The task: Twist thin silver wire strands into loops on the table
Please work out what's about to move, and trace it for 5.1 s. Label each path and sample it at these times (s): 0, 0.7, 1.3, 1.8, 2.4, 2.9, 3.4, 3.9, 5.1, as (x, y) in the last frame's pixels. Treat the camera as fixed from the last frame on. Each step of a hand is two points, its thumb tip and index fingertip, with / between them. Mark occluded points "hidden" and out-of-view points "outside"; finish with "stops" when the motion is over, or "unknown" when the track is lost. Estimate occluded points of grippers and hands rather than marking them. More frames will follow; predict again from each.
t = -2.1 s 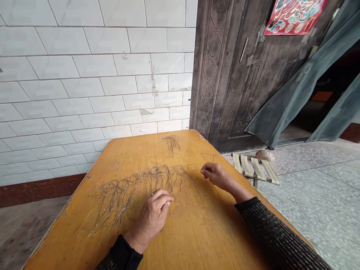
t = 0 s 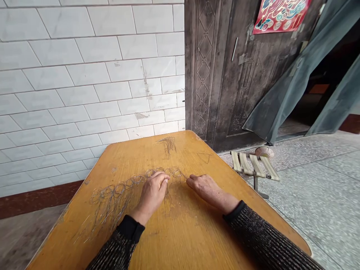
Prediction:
thin silver wire strand: (183, 175) (186, 176) (197, 168) (202, 165) (194, 174) (172, 187) (170, 189) (170, 192) (191, 222)
left hand: (166, 181)/(172, 182) (174, 173)/(178, 174) (171, 172)/(175, 174) (194, 186)/(199, 188) (184, 181)/(186, 177) (160, 183)/(163, 184) (163, 191)/(166, 197) (163, 195)/(166, 197) (166, 204)/(168, 209)
right hand: (194, 183)/(192, 186) (198, 181)/(196, 184) (203, 169)/(204, 173) (207, 161)/(207, 164) (196, 168)/(200, 174) (173, 187)/(175, 189) (173, 187)/(171, 188) (175, 195)/(170, 194) (181, 194)/(180, 199)

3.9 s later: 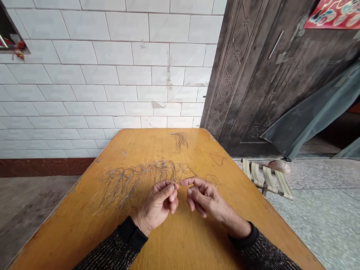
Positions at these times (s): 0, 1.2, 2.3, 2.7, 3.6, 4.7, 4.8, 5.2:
thin silver wire strand: (182, 185) (199, 220) (198, 219) (198, 216) (206, 219) (210, 212) (205, 218) (193, 215)
left hand: (175, 187)/(176, 189) (175, 195)/(175, 201) (179, 196)/(179, 198) (174, 192)/(171, 198) (178, 196)/(178, 200) (158, 175)/(160, 176) (177, 191)/(179, 191) (169, 189)/(173, 192)
right hand: (187, 190)/(180, 187) (192, 189)/(189, 194) (189, 191)/(186, 197) (188, 194)/(188, 199) (187, 197)/(189, 203) (192, 192)/(197, 198) (187, 196)/(194, 203) (186, 194)/(183, 196)

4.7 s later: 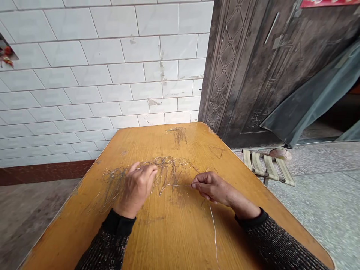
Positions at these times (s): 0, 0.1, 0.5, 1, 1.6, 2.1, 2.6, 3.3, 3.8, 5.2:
thin silver wire strand: (209, 204) (205, 210) (193, 209) (191, 209) (186, 215) (185, 209) (186, 210) (179, 200) (172, 193) (183, 166)
left hand: (156, 173)/(159, 172) (177, 186)/(178, 186) (168, 185)/(173, 188) (173, 186)/(178, 189) (173, 187)/(176, 194) (172, 185)/(176, 186) (174, 186)/(177, 191) (169, 179)/(169, 186) (162, 173)/(161, 179) (165, 180)/(172, 176)
right hand: (191, 186)/(197, 192) (187, 190)/(193, 197) (185, 189)/(183, 190) (181, 190)/(181, 194) (180, 198)/(180, 203) (178, 191)/(179, 204) (179, 194)/(183, 205) (177, 203)/(184, 214) (174, 211)/(181, 218) (192, 160)/(189, 165)

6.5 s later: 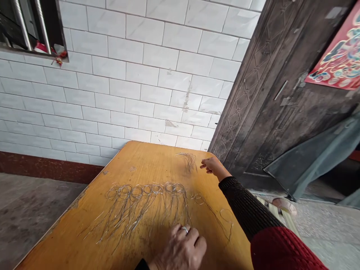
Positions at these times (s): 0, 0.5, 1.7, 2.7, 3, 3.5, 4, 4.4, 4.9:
thin silver wire strand: (228, 221) (228, 221) (214, 230) (208, 221) (215, 218) (226, 252) (221, 248) (226, 254) (219, 240)
left hand: (196, 244)/(200, 249) (191, 236)/(198, 240) (211, 235)/(210, 234) (198, 226)/(197, 220) (205, 230)/(201, 218) (191, 224)/(200, 224) (197, 223)/(198, 220) (193, 223)/(198, 227) (191, 229)/(193, 233)
right hand: (200, 159)/(200, 161) (237, 199)/(236, 201) (213, 223)/(215, 224) (213, 219)/(208, 222) (219, 216)/(209, 218) (209, 228)/(201, 228) (209, 222)/(199, 222) (211, 227)/(199, 225) (213, 233)/(204, 235)

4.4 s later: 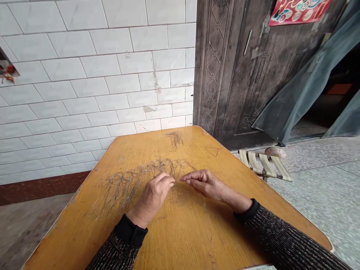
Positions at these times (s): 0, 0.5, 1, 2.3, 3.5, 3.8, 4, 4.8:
thin silver wire strand: (201, 197) (195, 189) (202, 184) (202, 202) (192, 211) (194, 220) (193, 216) (191, 202)
left hand: (172, 183)/(177, 185) (171, 188)/(174, 191) (168, 172)/(171, 170) (177, 185)/(178, 183) (171, 182)/(174, 186) (173, 185)/(176, 190) (174, 183)/(177, 189) (162, 189)/(174, 181)
right hand: (186, 181)/(179, 184) (187, 184)/(184, 190) (192, 171)/(190, 176) (182, 183)/(185, 189) (178, 196)/(175, 198) (179, 202)/(180, 206) (178, 198)/(182, 207) (181, 186)/(176, 201)

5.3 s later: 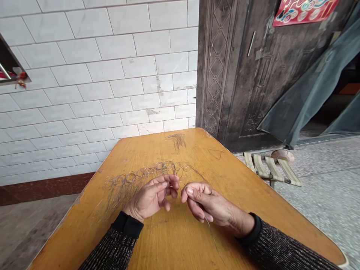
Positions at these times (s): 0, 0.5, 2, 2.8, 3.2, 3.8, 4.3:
thin silver wire strand: (194, 201) (188, 199) (174, 196) (168, 200) (169, 198) (182, 203) (182, 209)
left hand: (169, 186)/(176, 182) (176, 188)/(179, 186) (168, 173)/(166, 177) (159, 167)/(155, 171) (155, 165)/(153, 170) (180, 180)/(179, 183) (188, 193)/(187, 193)
right hand: (188, 189)/(183, 204) (183, 191)/(178, 207) (170, 205)/(175, 213) (169, 209)/(173, 219) (168, 212)/(173, 224) (186, 177)/(184, 183) (182, 186)/(181, 190)

